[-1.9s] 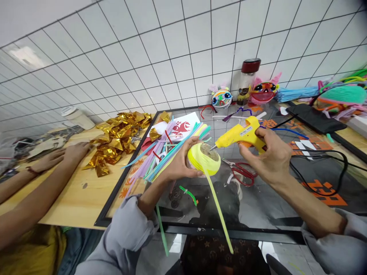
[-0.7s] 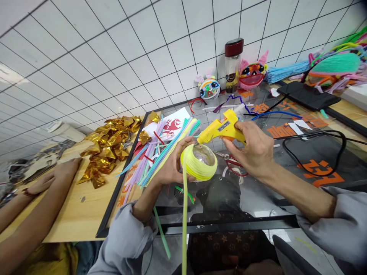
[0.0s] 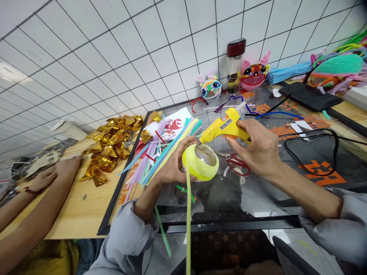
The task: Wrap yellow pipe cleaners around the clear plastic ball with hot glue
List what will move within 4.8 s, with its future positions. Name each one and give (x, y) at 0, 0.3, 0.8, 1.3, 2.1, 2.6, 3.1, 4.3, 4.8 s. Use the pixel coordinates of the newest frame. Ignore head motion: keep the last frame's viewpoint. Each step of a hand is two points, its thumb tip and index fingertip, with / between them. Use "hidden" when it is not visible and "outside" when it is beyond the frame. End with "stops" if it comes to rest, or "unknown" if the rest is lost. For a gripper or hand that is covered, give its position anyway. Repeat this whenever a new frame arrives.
yellow hot glue gun: (225, 127) (226, 126) (226, 128) (227, 126) (226, 128) (228, 130) (227, 128) (237, 134) (242, 134)
pale yellow pipe cleaner: (189, 218) (196, 218) (202, 218) (203, 219) (198, 218) (198, 219) (197, 219) (209, 222) (251, 226)
right hand: (225, 136)/(230, 129) (226, 136)/(230, 128) (227, 138)/(230, 129) (228, 136)/(231, 128) (227, 138)/(230, 129) (229, 140)/(231, 129) (228, 138)/(231, 128) (232, 133)/(236, 131) (215, 169)/(198, 162)

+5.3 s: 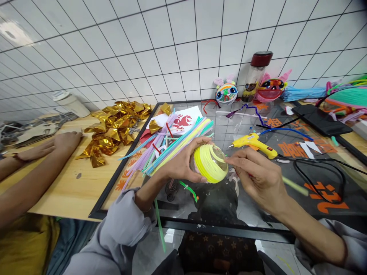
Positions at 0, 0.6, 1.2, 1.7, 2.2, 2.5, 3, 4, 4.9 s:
pale yellow pipe cleaner: (288, 182) (278, 167) (277, 166) (276, 164) (277, 164) (278, 165) (277, 165) (278, 166) (276, 173)
left hand: (207, 184)/(212, 144) (207, 186)/(213, 147) (207, 186)/(212, 148) (207, 185)/(212, 147) (206, 185)/(213, 149) (207, 187)/(213, 152) stops
right hand: (240, 164)/(222, 163) (241, 166)/(222, 167) (239, 166)/(221, 167) (238, 166)/(221, 167) (238, 166)/(220, 168) (238, 166)/(220, 168) (238, 167)/(220, 169) (234, 169)/(216, 171) (232, 170)/(219, 174)

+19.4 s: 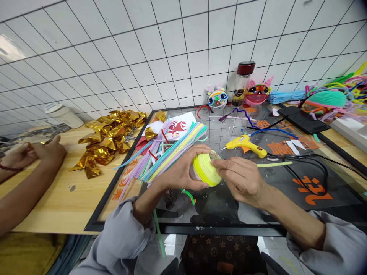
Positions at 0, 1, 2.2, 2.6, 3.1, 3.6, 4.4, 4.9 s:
pale yellow pipe cleaner: (265, 165) (265, 167) (266, 168) (265, 168) (265, 167) (265, 168) (265, 172) (266, 173)
left hand: (209, 189)/(213, 154) (209, 189)/(211, 152) (208, 188)/(211, 150) (209, 189)/(212, 152) (208, 188)/(212, 155) (209, 187)/(211, 158) (207, 180)/(214, 155) (218, 194)/(215, 155)
right hand: (227, 173)/(215, 178) (228, 173)/(217, 178) (227, 172)/(218, 178) (227, 173)/(218, 179) (228, 172)/(217, 178) (229, 172)/(217, 177) (227, 167)/(215, 169) (227, 165)/(216, 166)

